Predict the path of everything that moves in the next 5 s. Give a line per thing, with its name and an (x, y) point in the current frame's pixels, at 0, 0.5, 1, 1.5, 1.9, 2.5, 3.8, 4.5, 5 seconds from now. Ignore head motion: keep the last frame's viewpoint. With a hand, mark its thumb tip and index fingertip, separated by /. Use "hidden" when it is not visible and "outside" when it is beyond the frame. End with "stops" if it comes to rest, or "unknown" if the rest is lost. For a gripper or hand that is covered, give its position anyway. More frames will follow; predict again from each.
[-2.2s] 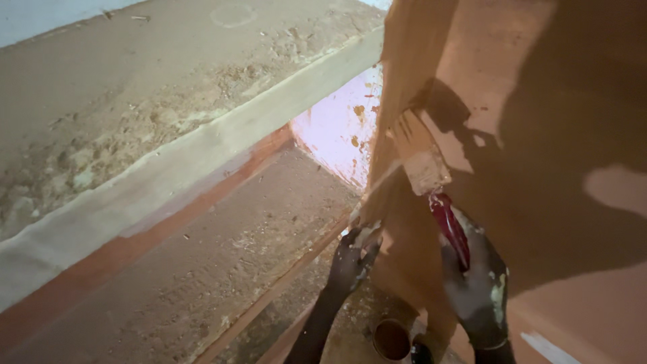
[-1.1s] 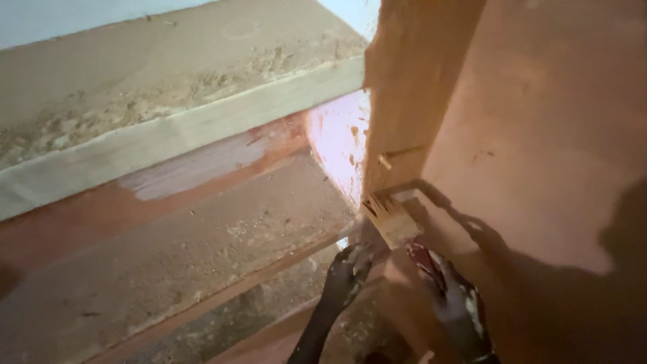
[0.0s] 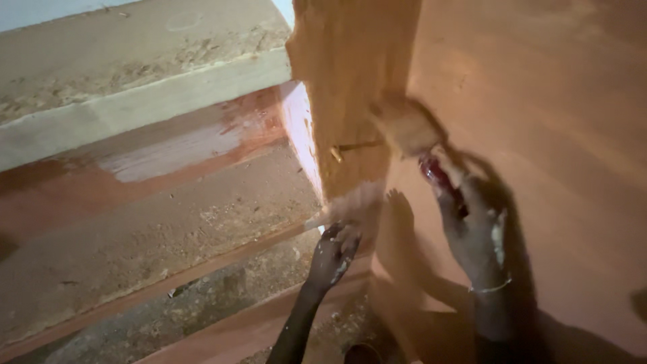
wide paintbrush with red handle: (425, 157) (404, 222) (439, 141) (406, 220) (396, 198) (390, 208) (379, 241) (382, 223) (422, 173)
left hand: (354, 241)/(353, 228) (357, 248)/(357, 236) (361, 249)/(363, 236) (349, 256)/(350, 246) (346, 247)/(346, 238) (331, 246)/(332, 235) (326, 249)/(326, 238) (336, 240)/(334, 229) (338, 237)/(337, 225)
right hand: (441, 185)/(452, 163) (418, 232)/(418, 215) (446, 181)/(456, 162) (422, 242)/(415, 225) (417, 239)/(426, 219) (407, 242)/(409, 219) (396, 270)/(394, 251) (399, 253)/(399, 227) (425, 215)/(436, 190)

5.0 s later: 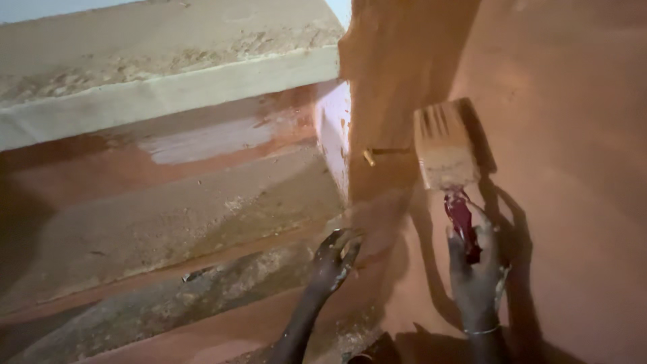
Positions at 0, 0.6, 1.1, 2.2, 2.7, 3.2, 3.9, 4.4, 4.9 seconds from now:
wide paintbrush with red handle: (452, 187) (420, 218) (429, 235) (421, 238) (439, 249) (392, 320) outside outside outside
left hand: (356, 243)/(356, 231) (345, 245)/(344, 233) (347, 236)/(347, 224) (339, 233)/(350, 217) (334, 223)/(336, 208) (345, 315)/(348, 300) outside outside outside
right hand: (451, 230)/(465, 206) (434, 255)/(442, 228) (439, 276)/(454, 250) (423, 284)/(443, 261) (449, 295)/(464, 271) (421, 347)/(420, 331) outside outside outside

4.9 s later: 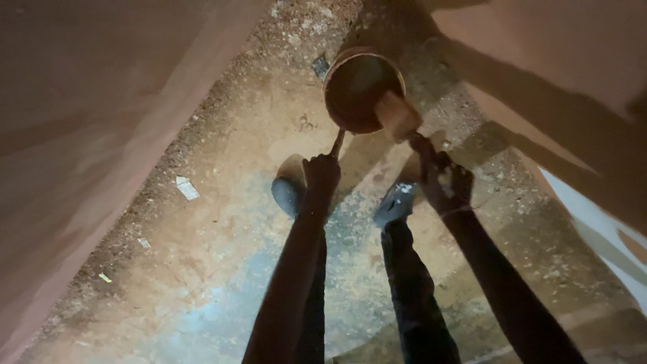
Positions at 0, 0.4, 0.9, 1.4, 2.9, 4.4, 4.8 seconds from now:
wide paintbrush with red handle: (409, 133) (431, 139) (427, 138) (428, 146) hidden hidden hidden
left hand: (335, 152)/(332, 154) (332, 159)/(341, 118) (329, 159)/(336, 125) (350, 153)/(337, 150) unknown
right hand: (423, 153)/(423, 141) (442, 163)/(444, 155) (437, 164)/(427, 160) (440, 177)/(449, 158) unknown

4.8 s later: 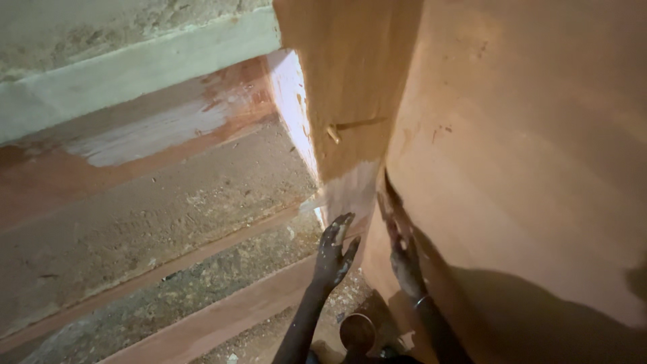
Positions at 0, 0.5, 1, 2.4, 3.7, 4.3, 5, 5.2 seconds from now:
wide paintbrush with red handle: (390, 217) (418, 183) (398, 211) (397, 230) (388, 217) (423, 183) (438, 152) (397, 195)
right hand: (393, 232)/(391, 223) (428, 226)/(426, 214) (415, 228)/(414, 216) (408, 230)/(408, 218) (397, 237)/(397, 227) (425, 226)/(430, 210) (443, 209)/(445, 193) (406, 224)/(407, 210)

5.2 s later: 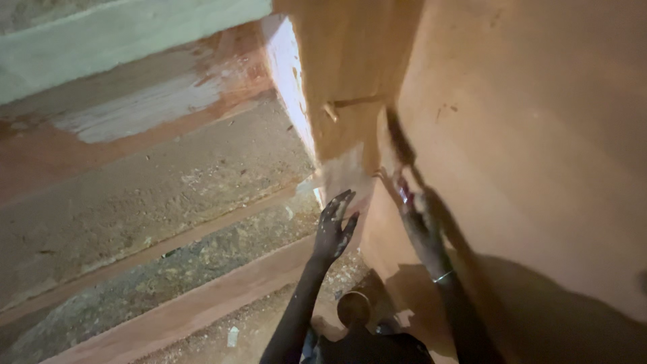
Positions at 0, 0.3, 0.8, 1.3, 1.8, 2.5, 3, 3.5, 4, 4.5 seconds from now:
wide paintbrush with red handle: (397, 177) (390, 213) (381, 202) (411, 172) (388, 218) (379, 215) (407, 184) (397, 174) (384, 224) (378, 203)
right hand: (406, 207)/(407, 192) (400, 228)/(401, 214) (390, 232)/(391, 221) (419, 223)/(418, 212) (395, 231)/(394, 227) (394, 226)/(393, 222) (406, 220)/(404, 217) (414, 220)/(411, 219) (389, 236)/(390, 237) (387, 228)/(388, 226)

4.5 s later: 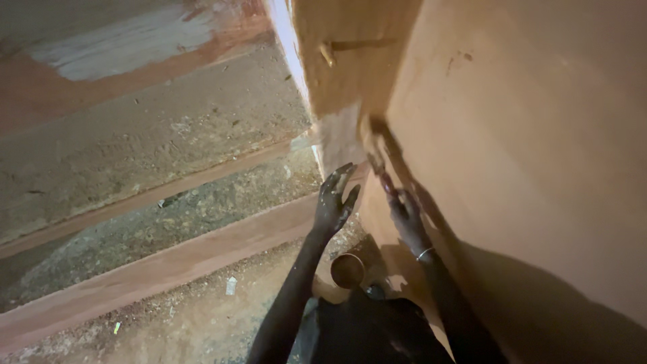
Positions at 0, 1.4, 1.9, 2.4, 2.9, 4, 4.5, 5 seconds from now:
wide paintbrush with red handle: (379, 168) (401, 133) (429, 93) (392, 178) (457, 115) (376, 166) (421, 83) (369, 224)
left hand: (357, 189)/(353, 166) (359, 185)/(355, 162) (358, 180)/(356, 159) (355, 189)/(352, 168) (359, 193)/(358, 171) (352, 197)/(360, 187) (361, 191)/(365, 171) (332, 217)/(338, 202)
right hand: (386, 194)/(387, 192) (407, 179)/(410, 169) (433, 153)/(439, 137) (396, 203)/(398, 189) (430, 179)/(457, 160) (372, 170)/(360, 180) (383, 123)/(376, 119) (363, 230)/(350, 236)

